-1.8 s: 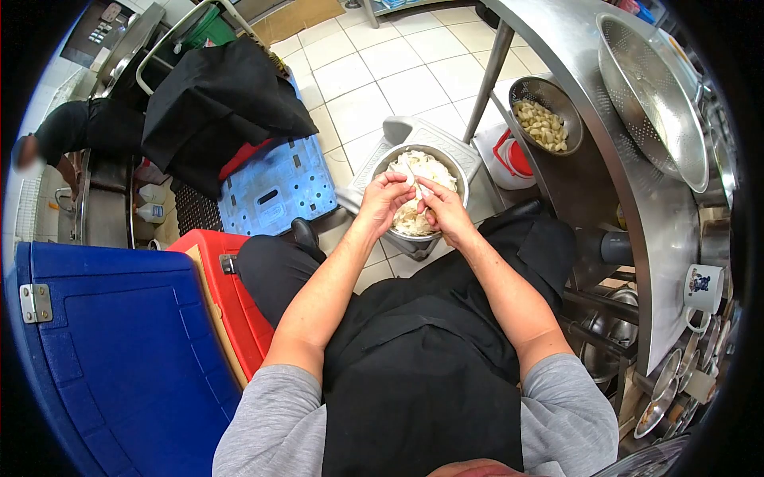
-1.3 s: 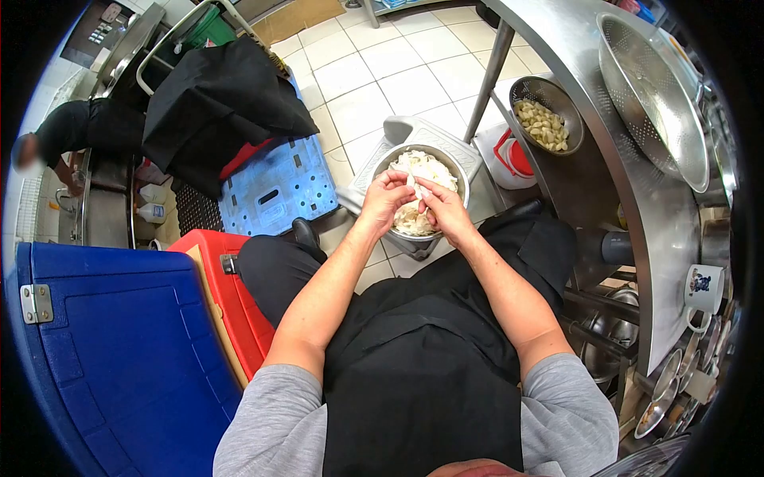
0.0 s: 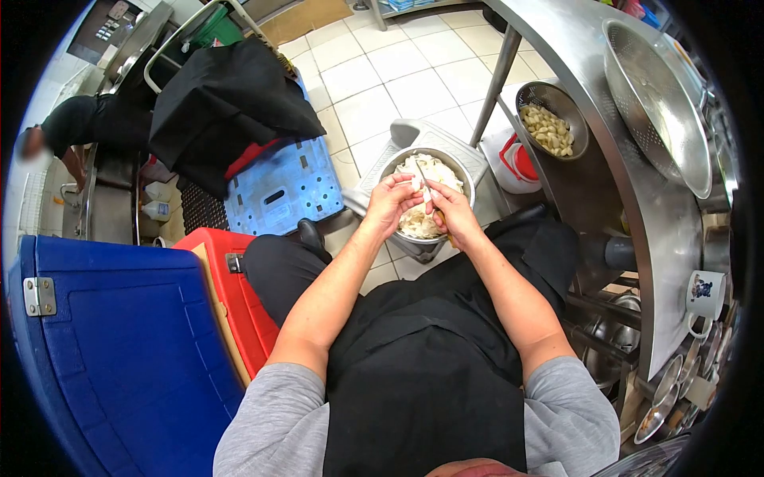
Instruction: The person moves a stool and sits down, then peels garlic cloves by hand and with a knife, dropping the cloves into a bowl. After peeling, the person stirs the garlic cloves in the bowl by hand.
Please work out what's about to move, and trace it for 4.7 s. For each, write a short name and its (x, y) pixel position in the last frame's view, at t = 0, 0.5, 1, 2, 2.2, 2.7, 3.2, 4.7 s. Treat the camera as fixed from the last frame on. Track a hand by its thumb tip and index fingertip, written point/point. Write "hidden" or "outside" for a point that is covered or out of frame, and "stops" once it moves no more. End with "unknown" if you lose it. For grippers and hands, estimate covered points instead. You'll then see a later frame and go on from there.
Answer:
small knife with yellow handle: (429, 191) (426, 194) (426, 195) (440, 192) (441, 186) (439, 191) (443, 184) (544, 137)
single garlic clove: (415, 184) (415, 184) (416, 186) hidden hidden hidden hidden (538, 136)
left hand: (412, 186)/(411, 178) (413, 187)/(410, 179) (413, 187)/(410, 179) (404, 188)/(410, 186) (378, 147)/(384, 149) outside (311, 42)/(317, 45) (420, 210)/(419, 197)
right hand: (433, 194)/(425, 183) (430, 197)/(422, 183) (430, 198)/(421, 184) (431, 194)/(432, 204) (431, 197)/(436, 200) (432, 198)/(431, 179) (441, 196)/(434, 179) (522, 136)/(533, 128)

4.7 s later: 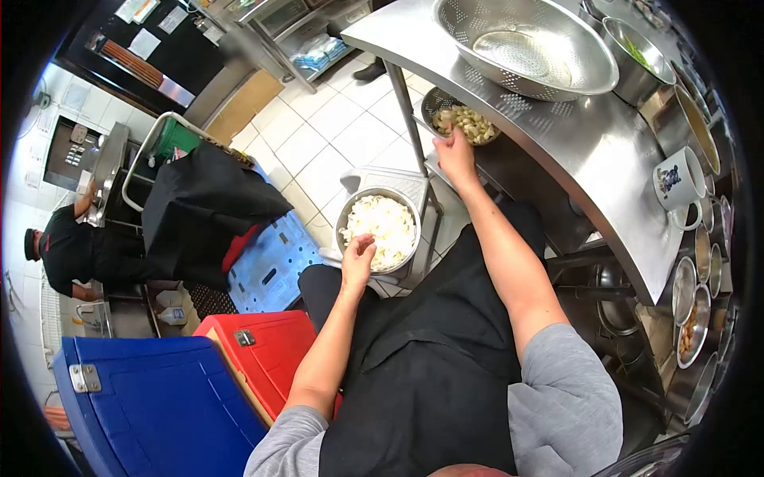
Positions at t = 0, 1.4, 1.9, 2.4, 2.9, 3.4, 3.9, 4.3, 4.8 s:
small knife with yellow handle: (450, 135) (395, 216) (390, 195) (407, 206) (405, 213) (399, 209) stops
left hand: (374, 245)/(371, 235) (346, 234)/(346, 224) (394, 255)/(383, 227) (382, 245)/(382, 229) (394, 245)/(397, 238) (392, 254)/(388, 223) (370, 238)/(368, 226) (360, 238)/(355, 223) (384, 256)/(389, 241)
right hand: (430, 144)/(438, 132) (406, 225)/(399, 216) (399, 203)/(395, 194) (419, 214)/(412, 201) (417, 222)/(411, 213) (408, 219)/(404, 211) (391, 228)/(388, 219) (382, 224)/(379, 207) (405, 214)/(396, 206)

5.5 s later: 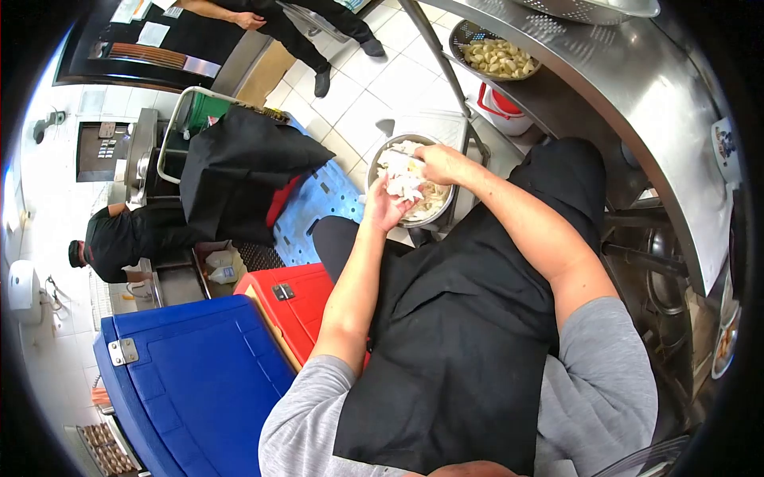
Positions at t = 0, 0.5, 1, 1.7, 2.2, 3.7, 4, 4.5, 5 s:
small knife with yellow handle: (418, 157) (416, 164) (426, 180) (413, 170) (403, 171) (423, 159) (421, 157) (422, 168) (403, 166)
handful of unpeeled garlic cloves: (403, 184) (406, 179) (405, 178) (402, 185) (400, 187) (394, 181) (398, 177) (395, 177) (389, 188)
left hand: (389, 175)/(405, 171) (416, 186)/(416, 169) (409, 188)/(402, 160) (410, 192)/(400, 174) (407, 189)/(406, 179) (397, 182)/(397, 176) (407, 177)/(406, 171) (402, 179)/(399, 170) (399, 184)/(395, 180)
right hand: (429, 169)/(421, 158) (421, 178)/(417, 165) (409, 184)/(409, 174) (411, 179)/(412, 170) (407, 182)/(408, 175) (406, 163)/(407, 164) (403, 165)/(408, 167) (409, 178)/(407, 176) (407, 172)/(407, 168)

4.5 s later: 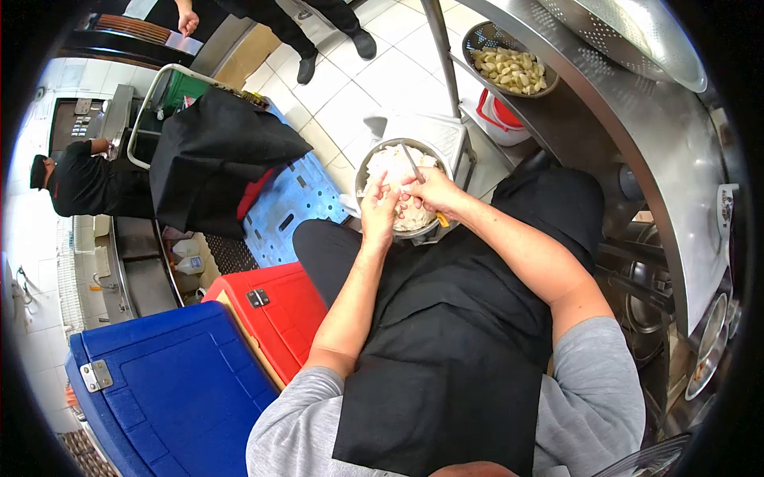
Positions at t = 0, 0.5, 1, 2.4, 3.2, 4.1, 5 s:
small knife with yellow handle: (419, 178) (400, 176) (393, 191) (394, 191) (419, 184) (394, 191) (399, 191)
handful of unpeeled garlic cloves: (389, 185) (381, 197) (377, 201) (381, 202) (371, 193) (378, 196) (377, 194)
left hand: (397, 189)/(393, 177) (393, 194)/(389, 188) (391, 192)/(383, 188) (390, 195)/(383, 192) (377, 191)/(372, 187) (388, 192)/(385, 180) (385, 192)/(378, 182)

